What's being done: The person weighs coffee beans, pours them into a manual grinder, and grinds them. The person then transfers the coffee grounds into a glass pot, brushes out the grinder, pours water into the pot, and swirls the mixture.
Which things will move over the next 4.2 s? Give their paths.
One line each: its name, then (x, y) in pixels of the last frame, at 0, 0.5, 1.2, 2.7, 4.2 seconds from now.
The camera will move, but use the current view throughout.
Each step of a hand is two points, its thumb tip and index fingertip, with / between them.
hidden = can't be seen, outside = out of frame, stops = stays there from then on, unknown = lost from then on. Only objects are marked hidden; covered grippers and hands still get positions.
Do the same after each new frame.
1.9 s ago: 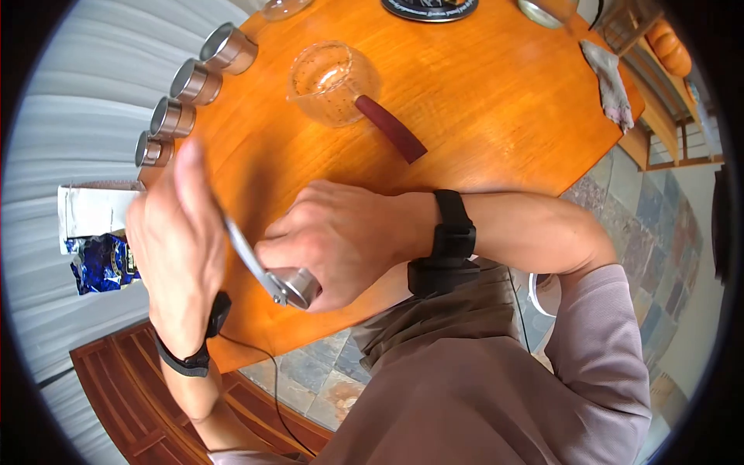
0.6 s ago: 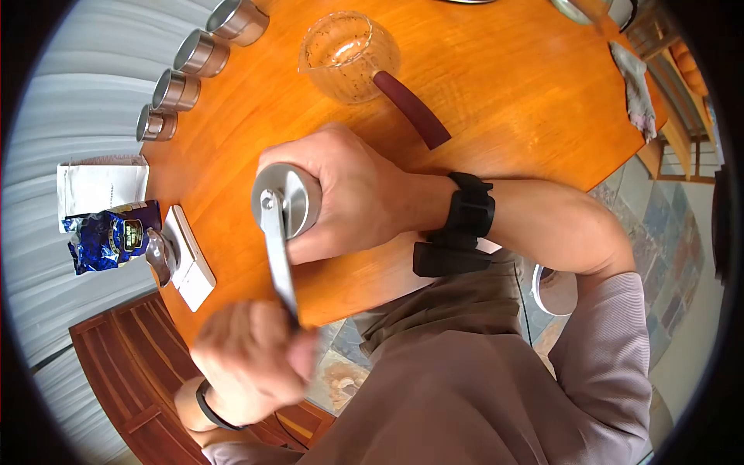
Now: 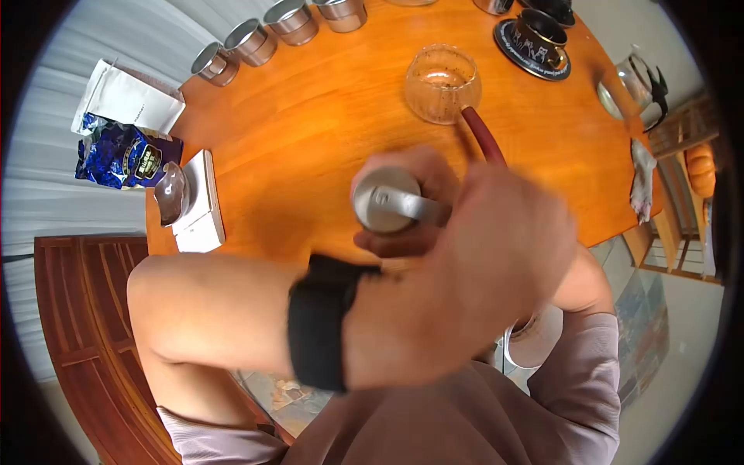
steel manual coffee grinder with crank: (389, 201) (371, 229) (386, 203) (381, 199) (394, 140)
left hand: (503, 228)/(478, 218) (292, 135)/(269, 147) (302, 219)/(268, 249) (407, 72)/(377, 83) (356, 251)/(329, 203)
right hand: (362, 236)/(363, 200) (360, 254)/(354, 222) (369, 241)/(362, 203) (359, 232)/(356, 187) (366, 151)/(369, 118)

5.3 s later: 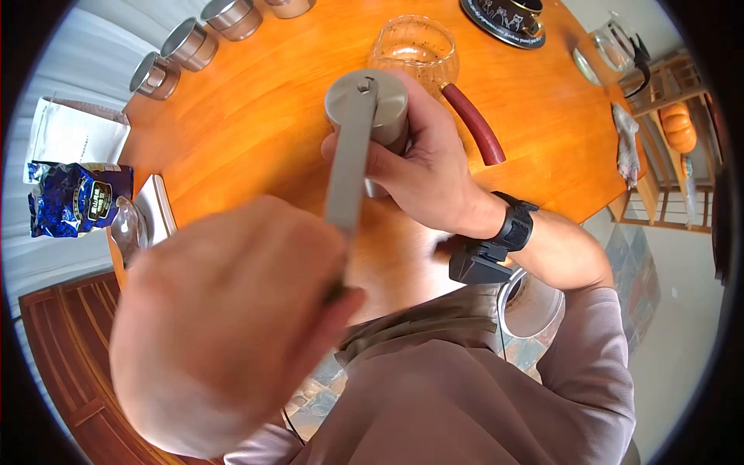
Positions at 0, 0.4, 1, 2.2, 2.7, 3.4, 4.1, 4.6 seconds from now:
steel manual coffee grinder with crank: (374, 126) (348, 173) (337, 201) (332, 263) (393, 126) (356, 149) (353, 256) (390, 124)
left hand: (354, 300)/(341, 266) (209, 113)/(190, 108) (255, 54)/(236, 47) (295, 149)/(288, 72) (208, 224)/(186, 202) (332, 355)/(325, 325) (338, 181)/(306, 138) (244, 188)/(230, 171)
right hand: (335, 149)/(338, 105) (324, 219)/(318, 135) (329, 260)/(303, 166) (338, 298)/(309, 232) (363, 152)/(357, 74) (346, 189)/(343, 139) (351, 268)/(324, 222) (364, 162)/(365, 98)

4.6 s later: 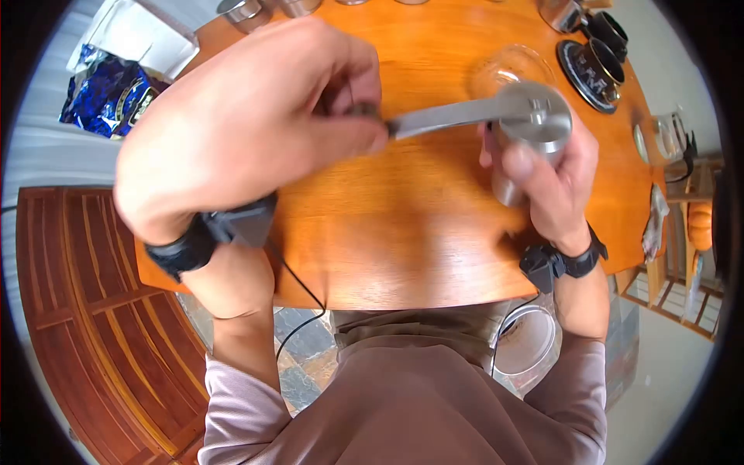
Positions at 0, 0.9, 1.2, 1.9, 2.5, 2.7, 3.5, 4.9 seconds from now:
steel manual coffee grinder with crank: (523, 139) (517, 145) (435, 257) (514, 141) (504, 129) (501, 125) hidden (558, 129)
left hand: (363, 140)/(351, 118) (378, 217)/(381, 181) (407, 118)/(394, 88) (438, 239)/(365, 219) (408, 125)/(345, 143) (405, 146)/(341, 165) (557, 247)/(461, 249) (482, 234)/(423, 225)
right hand: (495, 161)/(497, 108) (505, 152)/(507, 97) (422, 286)/(415, 212) (492, 135)/(500, 92) (428, 194)/(435, 148) (489, 149)/(482, 115) (423, 280)/(425, 238) (544, 129)/(562, 93)

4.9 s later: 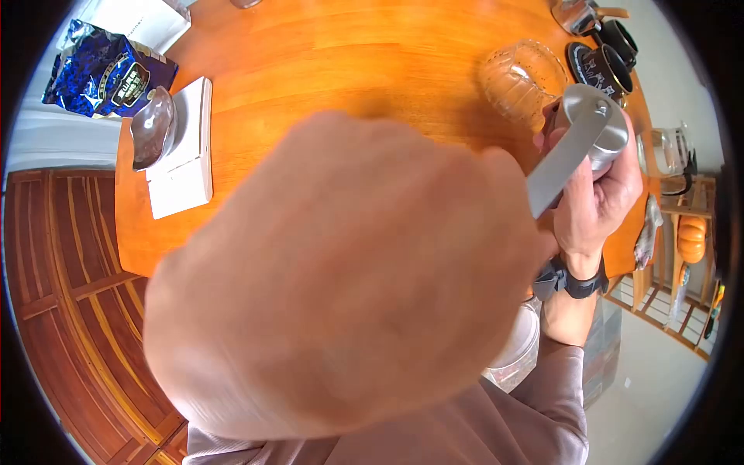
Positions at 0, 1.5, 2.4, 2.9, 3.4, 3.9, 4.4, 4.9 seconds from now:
steel manual coffee grinder with crank: (584, 135) hidden hidden (567, 178) (484, 155) (432, 264) (556, 179) (529, 161)
left hand: (496, 240)/(436, 228) (446, 96)/(415, 84) (470, 74)/(428, 69) (439, 96)/(385, 100) (139, 402)/(132, 383) (544, 114)/(466, 106) (439, 178)/(404, 106) (543, 227)/(499, 188)
right hand: (562, 131)/(583, 97) (433, 277)/(428, 219) (427, 264)/(438, 204) (585, 198)/(564, 116) (463, 184)/(468, 139) (423, 284)/(418, 210) (590, 155)/(532, 105) (441, 244)/(430, 175)

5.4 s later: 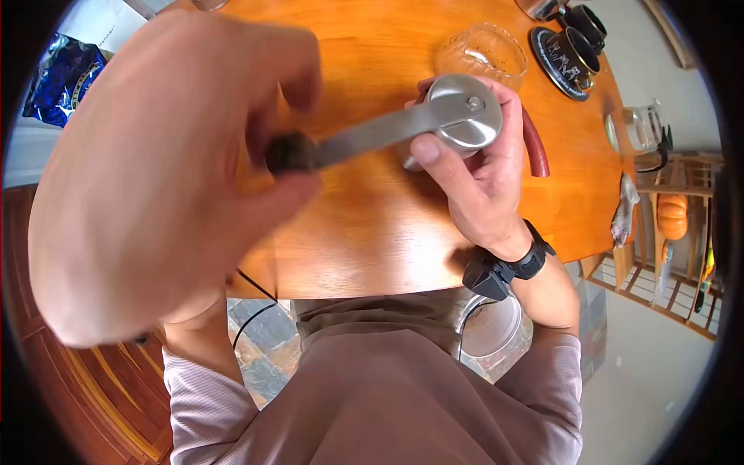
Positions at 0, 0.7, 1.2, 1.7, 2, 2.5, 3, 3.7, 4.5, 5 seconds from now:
steel manual coffee grinder with crank: (453, 122) (437, 140) (437, 140) (437, 140) (437, 140) (437, 140) (437, 140) (437, 140) (460, 89) (446, 117)
left hand: (267, 188)/(290, 123) (365, 226)/(380, 229) (209, 118)/(255, 177) (153, 1)/(149, 99) (139, 3)/(113, 123) outside/(275, 108) outside/(179, 64) (431, 213)/(398, 131) (490, 140)/(468, 101) (480, 170)/(463, 125)
right hand: (412, 149)/(458, 81) (471, 161)/(561, 84) (296, 354)/(293, 306) (288, 346)/(299, 300) (291, 347)/(293, 293) (296, 337)/(305, 278) (304, 352)/(311, 289) outside (543, 142)/(583, 140) (281, 24)/(366, 12)

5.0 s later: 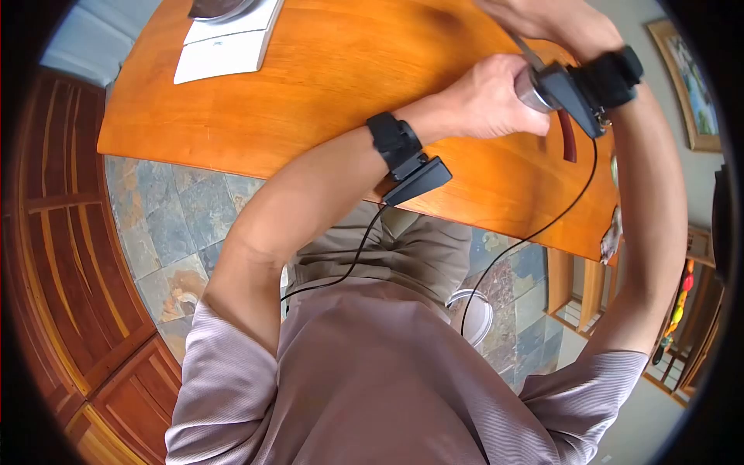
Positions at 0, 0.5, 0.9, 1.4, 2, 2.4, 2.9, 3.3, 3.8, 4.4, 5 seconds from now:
steel manual coffee grinder with crank: (529, 90) (543, 103) (532, 100) (544, 112) (539, 109) (548, 121) (539, 116) (548, 128) (531, 127) (536, 131) (541, 137)
left hand: (547, 126)/(536, 99) (553, 139)/(548, 114) (545, 143)/(539, 117) (559, 152)/(550, 128) (553, 144)/(552, 123) (562, 143)/(563, 118) (559, 151)/(558, 124) (545, 148)/(544, 124) (547, 155)/(549, 132) (508, 183)/(539, 152) (542, 152)/(542, 130)
right hand: outside/(507, 7) (562, 193)/(597, 199) outside/(527, 16) (537, 204)/(571, 196) (590, 90)/(593, 105) (495, 234)/(559, 222) (589, 94)/(597, 116) (482, 231)/(539, 225) (596, 87)/(602, 119) (490, 45)/(494, 42) (481, 235)/(512, 230)

